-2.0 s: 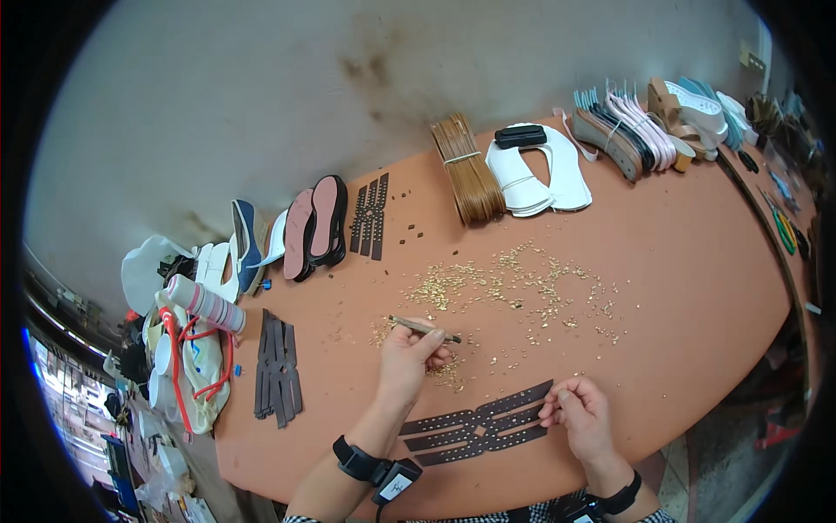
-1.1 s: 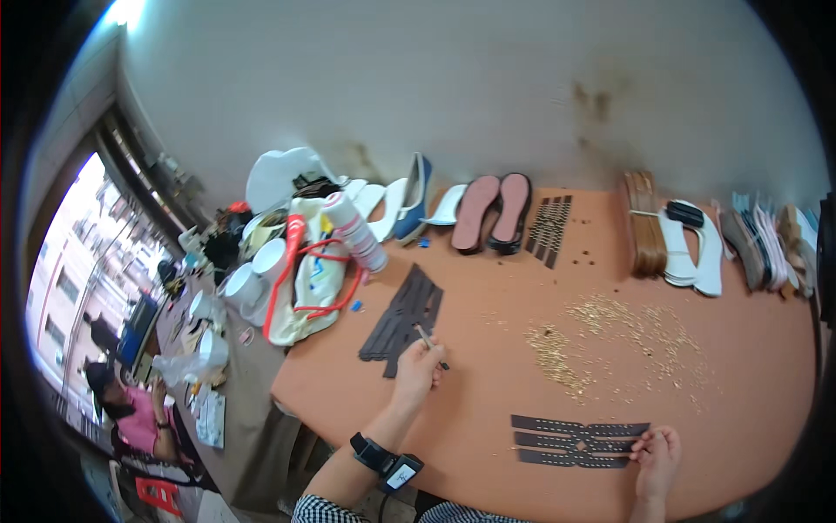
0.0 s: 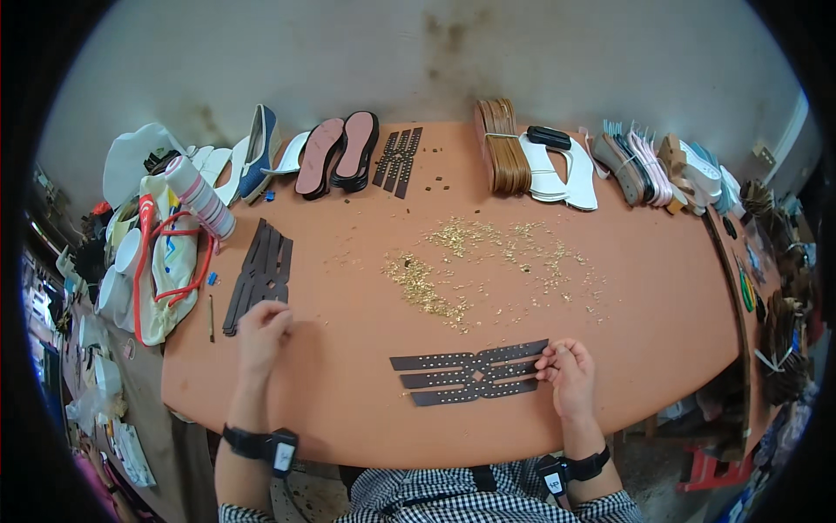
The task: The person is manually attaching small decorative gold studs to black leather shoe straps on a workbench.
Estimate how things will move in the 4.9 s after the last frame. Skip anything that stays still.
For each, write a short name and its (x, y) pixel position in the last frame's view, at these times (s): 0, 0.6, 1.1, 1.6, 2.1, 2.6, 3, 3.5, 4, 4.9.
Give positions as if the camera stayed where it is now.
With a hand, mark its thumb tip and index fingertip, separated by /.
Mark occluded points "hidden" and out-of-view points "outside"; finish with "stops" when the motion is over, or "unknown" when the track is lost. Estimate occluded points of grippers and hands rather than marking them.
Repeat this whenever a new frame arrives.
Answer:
left hand: (285, 315)/(286, 314) (390, 393)/(395, 391) (464, 441)/(460, 426) (467, 432)/(458, 424) (366, 285)/(365, 283) (364, 274)/(363, 273) (364, 275)/(365, 275) (369, 276)/(368, 274) (370, 282)/(370, 278) (431, 368)/(434, 352)
right hand: (560, 344)/(552, 347) (563, 340)/(555, 343) (560, 339)/(551, 343) (557, 340)/(549, 344) (527, 322)/(522, 322) (496, 284)/(490, 280) (493, 290)/(492, 286) (499, 294)/(490, 285) (494, 295)/(491, 284) (538, 362)/(540, 356)

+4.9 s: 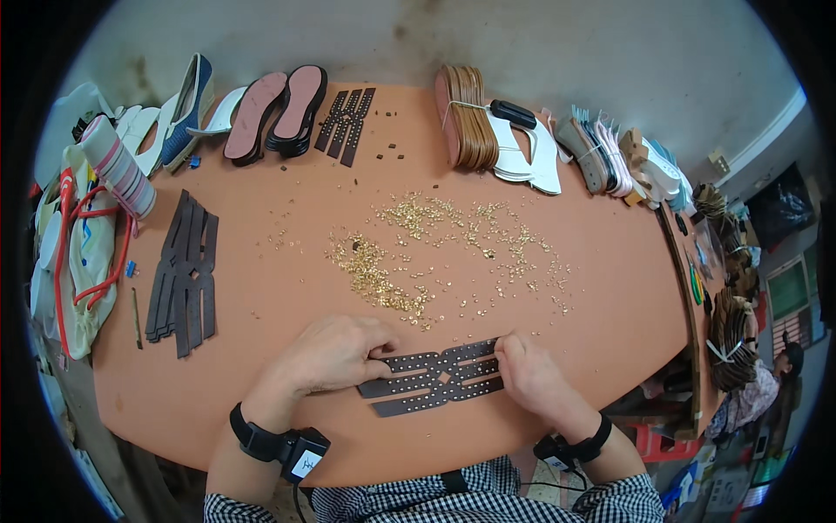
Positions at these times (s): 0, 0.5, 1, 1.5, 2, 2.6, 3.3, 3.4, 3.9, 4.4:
left hand: (388, 371)/(389, 351) (387, 366)/(388, 345) (387, 365)/(390, 344) (384, 361)/(390, 341) (390, 372)/(393, 348) (393, 359)/(397, 339) (390, 350)/(400, 335) (393, 352)/(397, 339) (395, 347)/(403, 331) (395, 346)/(400, 332)
right hand: (502, 356)/(504, 349) (502, 354)/(503, 344) (501, 356)/(500, 348) (498, 352)/(502, 346) (498, 353)/(502, 348) (464, 287)/(464, 278) (417, 259)/(420, 253) (420, 260)/(423, 256) (421, 263)/(423, 259) (416, 259)/(422, 257)

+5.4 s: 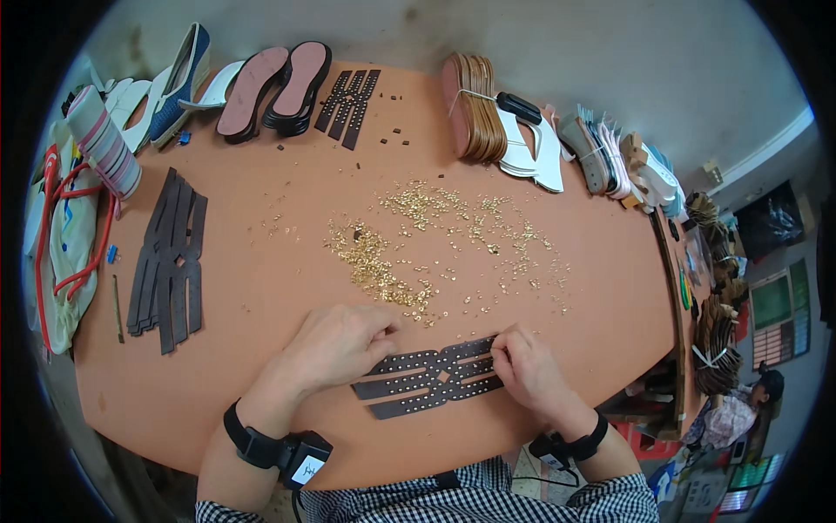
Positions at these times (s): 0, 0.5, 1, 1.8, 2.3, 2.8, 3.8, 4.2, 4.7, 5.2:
left hand: (389, 345)/(388, 331) (387, 352)/(391, 338) (387, 358)/(389, 337) (390, 362)/(390, 340) (394, 353)/(400, 336) (393, 348)/(397, 334) stops
right hand: (495, 354)/(499, 348) (494, 352)/(498, 346) (491, 353)/(493, 344) (463, 302)/(464, 295) (413, 252)/(414, 243) (414, 255)/(417, 242) (502, 345)/(502, 335) stops

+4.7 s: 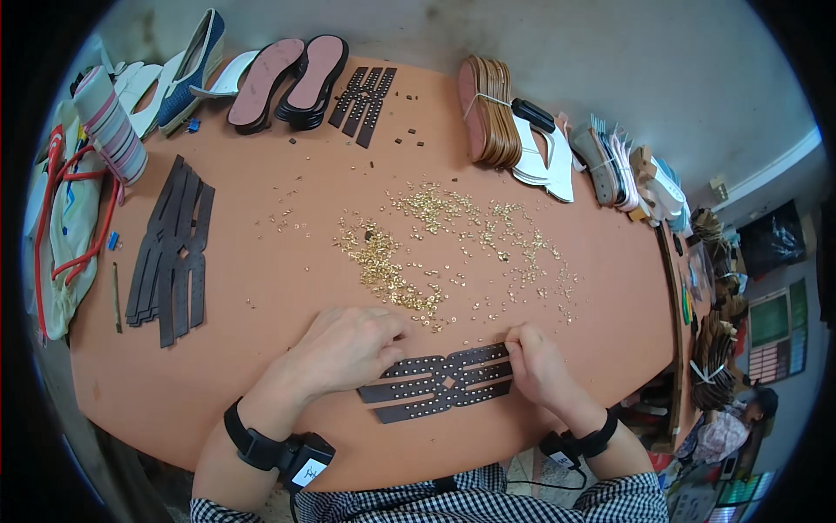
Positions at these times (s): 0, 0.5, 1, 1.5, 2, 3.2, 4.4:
right hand: (510, 348)/(510, 340) (510, 352)/(507, 342) (505, 347)/(506, 342) (499, 348)/(506, 344) (472, 280)/(475, 273) (505, 340)/(510, 336) (497, 350)/(499, 341)

